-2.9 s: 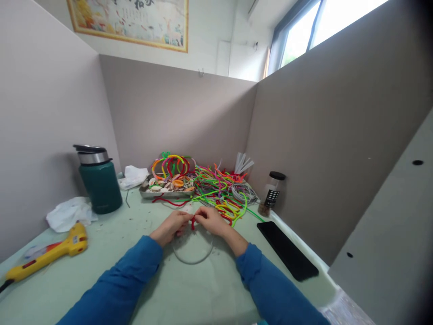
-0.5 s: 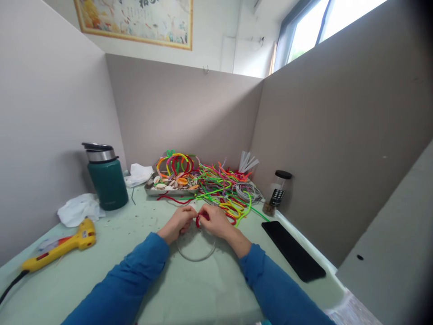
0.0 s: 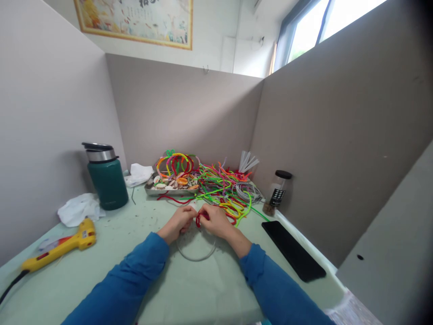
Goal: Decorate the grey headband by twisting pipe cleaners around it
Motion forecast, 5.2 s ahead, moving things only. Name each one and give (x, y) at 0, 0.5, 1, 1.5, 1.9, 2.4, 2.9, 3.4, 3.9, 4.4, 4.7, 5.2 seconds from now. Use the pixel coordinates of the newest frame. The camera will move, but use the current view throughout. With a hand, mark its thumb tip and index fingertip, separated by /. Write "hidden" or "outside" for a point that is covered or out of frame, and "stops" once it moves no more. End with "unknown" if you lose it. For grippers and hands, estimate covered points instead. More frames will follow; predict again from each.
right hand: (202, 216)/(200, 217) (201, 216)/(200, 217) (201, 217)/(200, 218) (201, 216)/(200, 218) (202, 214)/(201, 216) (202, 213)/(201, 213) (202, 212)/(200, 212) (201, 213)/(200, 214) (200, 214)/(199, 215) (201, 209)/(201, 212) (207, 200)/(199, 210) (201, 210)/(197, 214)

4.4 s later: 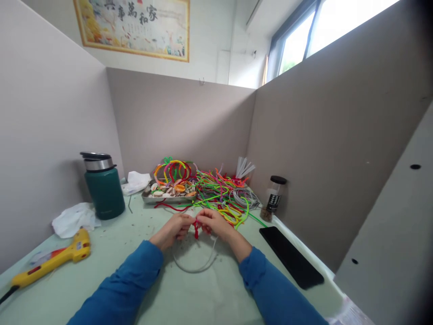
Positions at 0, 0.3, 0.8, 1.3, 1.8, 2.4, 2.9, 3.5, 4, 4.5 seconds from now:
grey headband with pink-wrapped section: (194, 271) (194, 268) (194, 266) (193, 266) (191, 258) (193, 264) (195, 263) (195, 267) (195, 269) (196, 273)
red pipe cleaner: (196, 230) (197, 229) (196, 229) (196, 228) (196, 232) (195, 236) (203, 229) (209, 227) (204, 242) (223, 219)
left hand: (197, 219)/(188, 222) (196, 217)/(186, 221) (196, 216)/(187, 220) (195, 216)/(186, 220) (192, 213)/(183, 218) (195, 217)/(187, 221) (195, 216)/(191, 220) (199, 217)/(195, 223) stops
right hand: (198, 217)/(198, 220) (203, 207)/(196, 218) (198, 218)/(194, 222) (199, 215)/(192, 218) (202, 210)/(201, 211) (195, 225)/(192, 218) (196, 219)/(195, 218) (199, 216)/(198, 218) (202, 213)/(200, 218) (204, 210)/(203, 219)

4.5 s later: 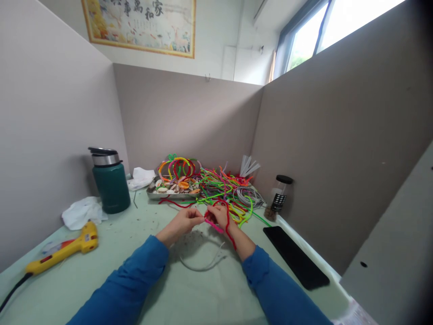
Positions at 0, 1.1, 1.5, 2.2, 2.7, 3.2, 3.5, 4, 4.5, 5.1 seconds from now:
grey headband with pink-wrapped section: (200, 269) (201, 257) (202, 254) (199, 259) (197, 263) (196, 261) (195, 257) (196, 261) stops
red pipe cleaner: (227, 217) (227, 208) (221, 205) (208, 206) (207, 206) (206, 214) (203, 225) (202, 226) stops
left hand: (207, 218)/(201, 222) (203, 212)/(200, 213) (203, 211)/(203, 207) (203, 210)/(199, 216) (203, 214)/(198, 221) (203, 215)/(195, 221) stops
right hand: (208, 207)/(207, 216) (208, 209)/(207, 218) (206, 211)/(206, 219) (205, 210)/(205, 223) (206, 211)/(208, 221) (208, 208)/(209, 222) (208, 206)/(207, 216) (202, 216)/(200, 216) stops

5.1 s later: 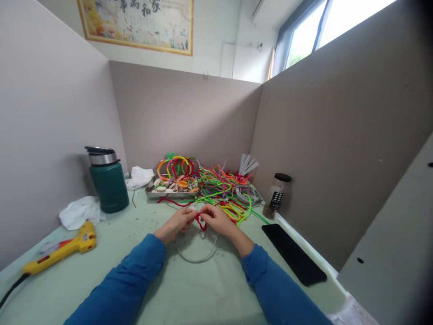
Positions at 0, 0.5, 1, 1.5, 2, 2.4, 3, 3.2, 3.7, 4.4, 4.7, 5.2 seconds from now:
grey headband with pink-wrapped section: (197, 262) (198, 265) (198, 264) (198, 264) (197, 257) (197, 257) (197, 265) (197, 270) (197, 271) (197, 273) stops
red pipe cleaner: (202, 227) (204, 227) (205, 226) (205, 226) (201, 219) (199, 226) (215, 217) (219, 215) (219, 215) (218, 217) (217, 219) (216, 222)
left hand: (201, 210)/(192, 218) (204, 212)/(196, 221) (202, 210)/(195, 220) (203, 212)/(194, 221) (200, 209)/(192, 217) (200, 210)/(191, 216) (202, 214)/(199, 221) (204, 215)/(200, 223) (205, 215)/(202, 224) (205, 216)/(203, 225) (203, 219)/(197, 225) (201, 221)/(196, 225)

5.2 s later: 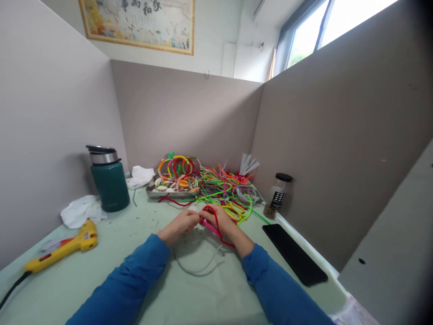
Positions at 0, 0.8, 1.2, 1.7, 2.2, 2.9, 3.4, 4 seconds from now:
grey headband with pink-wrapped section: (196, 274) (196, 267) (196, 265) (196, 263) (196, 262) (199, 260) stops
red pipe cleaner: (216, 221) (211, 209) (215, 208) (216, 213) (217, 208) (217, 203) (213, 196) (207, 198)
left hand: (201, 220)/(197, 224) (199, 215)/(195, 217) (199, 216)/(196, 217) (200, 214)/(198, 217) (199, 214)/(196, 217) (204, 212)/(201, 212) stops
right hand: (200, 212)/(203, 218) (202, 215)/(202, 217) (203, 215)/(203, 216) (201, 216)/(203, 219) (200, 215)/(203, 217) (203, 214)/(206, 215) (203, 214)/(206, 216) (207, 204)/(204, 213)

